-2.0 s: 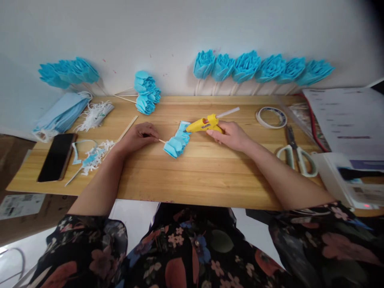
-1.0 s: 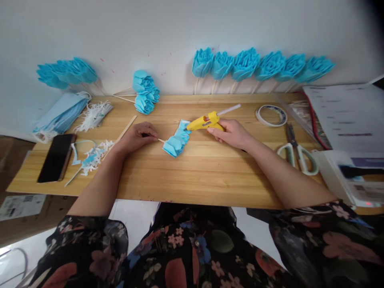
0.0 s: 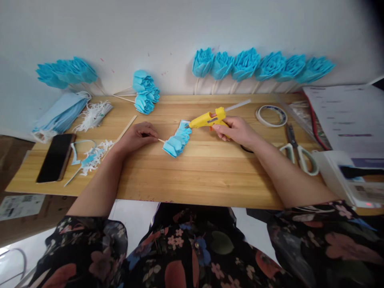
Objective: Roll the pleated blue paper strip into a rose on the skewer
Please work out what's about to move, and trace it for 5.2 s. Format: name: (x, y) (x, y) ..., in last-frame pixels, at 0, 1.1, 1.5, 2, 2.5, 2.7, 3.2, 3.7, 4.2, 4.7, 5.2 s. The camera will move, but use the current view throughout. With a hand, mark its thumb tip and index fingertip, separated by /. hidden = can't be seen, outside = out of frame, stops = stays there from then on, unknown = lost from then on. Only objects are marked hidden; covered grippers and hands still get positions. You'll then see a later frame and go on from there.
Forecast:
yellow hot glue gun: (211, 118) (207, 124) (204, 128) (210, 121) (206, 127) (208, 124) (210, 126) (211, 123) (213, 121) (209, 124) (210, 123)
right hand: (207, 127)/(215, 132) (205, 133)/(210, 137) (203, 137)/(206, 138) (206, 130)/(217, 135) (203, 136)/(209, 138) (205, 133)/(212, 137) (208, 134)/(216, 138) (208, 131)/(219, 138) (209, 126)/(220, 134) (206, 132)/(214, 136) (206, 129)/(216, 136)

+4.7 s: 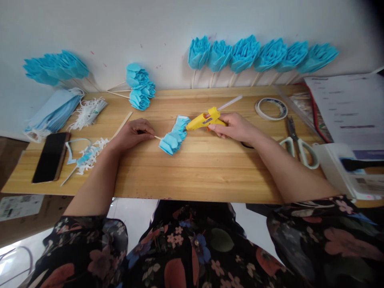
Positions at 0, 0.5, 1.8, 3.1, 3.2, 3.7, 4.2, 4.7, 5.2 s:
yellow hot glue gun: (206, 119) (208, 118) (214, 105) (213, 110) stops
left hand: (157, 137)/(154, 138) (157, 137)/(153, 137) (155, 140)/(151, 140) (168, 129)/(167, 134) (168, 129)/(167, 135) stops
right hand: (203, 127)/(212, 131) (204, 124)/(214, 131) (212, 108)/(223, 121) (186, 135)/(185, 137) (186, 135)/(185, 137) (183, 136)/(182, 139) stops

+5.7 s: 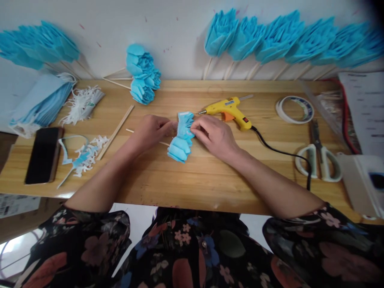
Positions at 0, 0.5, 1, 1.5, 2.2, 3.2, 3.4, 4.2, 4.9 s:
blue rose on a skewer: (178, 150) (178, 150) (182, 147) (185, 149) (189, 148) (189, 148) (185, 151) (183, 154) (183, 154)
pleated blue strip: (185, 126) (188, 123) (183, 113) (188, 127) (183, 124) (179, 124) (173, 118) (188, 123) (181, 124)
right hand: (190, 129)/(191, 134) (191, 126)/(193, 130) (185, 134)/(195, 135) (193, 137)/(198, 138) (193, 135)/(197, 134) (193, 136)/(191, 138) (193, 138)/(189, 138) (202, 120)/(203, 120) (201, 125)/(197, 128)

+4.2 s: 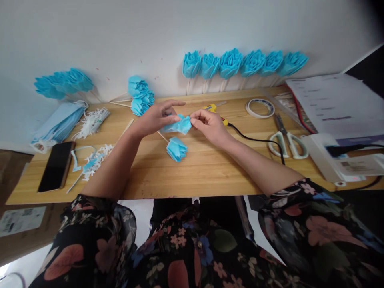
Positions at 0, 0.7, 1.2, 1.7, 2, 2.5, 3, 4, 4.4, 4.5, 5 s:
pleated blue strip: (178, 125) (168, 126) (161, 120) (165, 123) (172, 129) (178, 112) (177, 118) (178, 124) stops
folded blue and white petal: hidden hidden (179, 126) (200, 137) (200, 137) (200, 137) (200, 137) (200, 137) (200, 137) (200, 137) (190, 116)
left hand: (181, 120)/(185, 106) (177, 116)/(172, 121) (172, 109)/(165, 113) (175, 114)/(173, 114) (184, 120)/(184, 112) (188, 117)/(181, 91) (183, 122)/(182, 99) (166, 117)/(169, 104) (164, 111)/(169, 106) (167, 110)/(172, 105) (179, 107)/(179, 116)
right hand: (187, 121)/(189, 122) (187, 125)/(185, 129) (185, 128)/(185, 133) (191, 120)/(187, 119) (183, 124)/(179, 109) (189, 115)/(188, 101) (188, 115)/(185, 108) (193, 119)/(189, 114) (204, 131)/(200, 133) (205, 132)/(201, 135) (192, 117)/(194, 110)

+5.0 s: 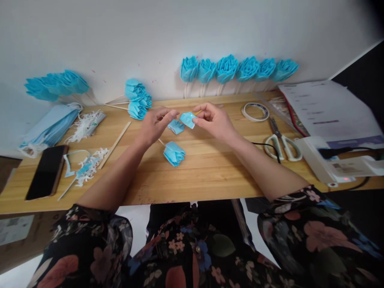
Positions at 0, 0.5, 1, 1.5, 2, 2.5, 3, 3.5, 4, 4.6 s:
left hand: (177, 110)/(177, 119) (182, 117)/(174, 124) (180, 121)/(178, 120) (180, 120)/(176, 120) (182, 127)/(182, 128) (182, 124)/(175, 125) (186, 123)/(178, 126) (191, 130)/(178, 134) (189, 132)/(179, 134) (187, 128)/(180, 129)
right hand: (189, 121)/(191, 113) (186, 120)/(188, 110) (186, 122)/(187, 113) (185, 121)/(186, 113) (183, 122)/(185, 114) (192, 112)/(190, 108) (189, 126)/(185, 120) (189, 124)/(187, 126) (181, 125)/(187, 126) (189, 112)/(192, 109)

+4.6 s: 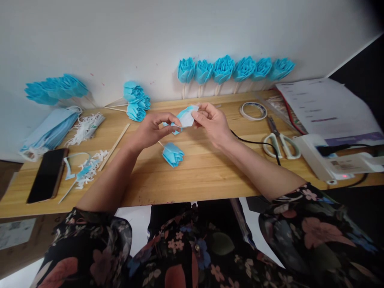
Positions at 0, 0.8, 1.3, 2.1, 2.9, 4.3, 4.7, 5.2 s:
folded blue and white petal: (187, 116) (185, 131) (196, 110) (179, 114) (180, 117) (190, 106) (178, 116) (171, 119)
left hand: (185, 129)/(179, 129) (188, 129)/(177, 134) (193, 132)/(183, 130) (178, 124)/(172, 128) (177, 126)/(165, 134) (169, 112)/(173, 113) (182, 119)/(178, 131) (171, 116)/(170, 125)
right hand: (187, 112)/(190, 109) (185, 125)/(186, 122) (189, 115)/(195, 116) (178, 113)/(188, 114) (186, 120)/(193, 119) (194, 109)/(193, 96) (182, 121)/(184, 107) (185, 130)/(175, 116)

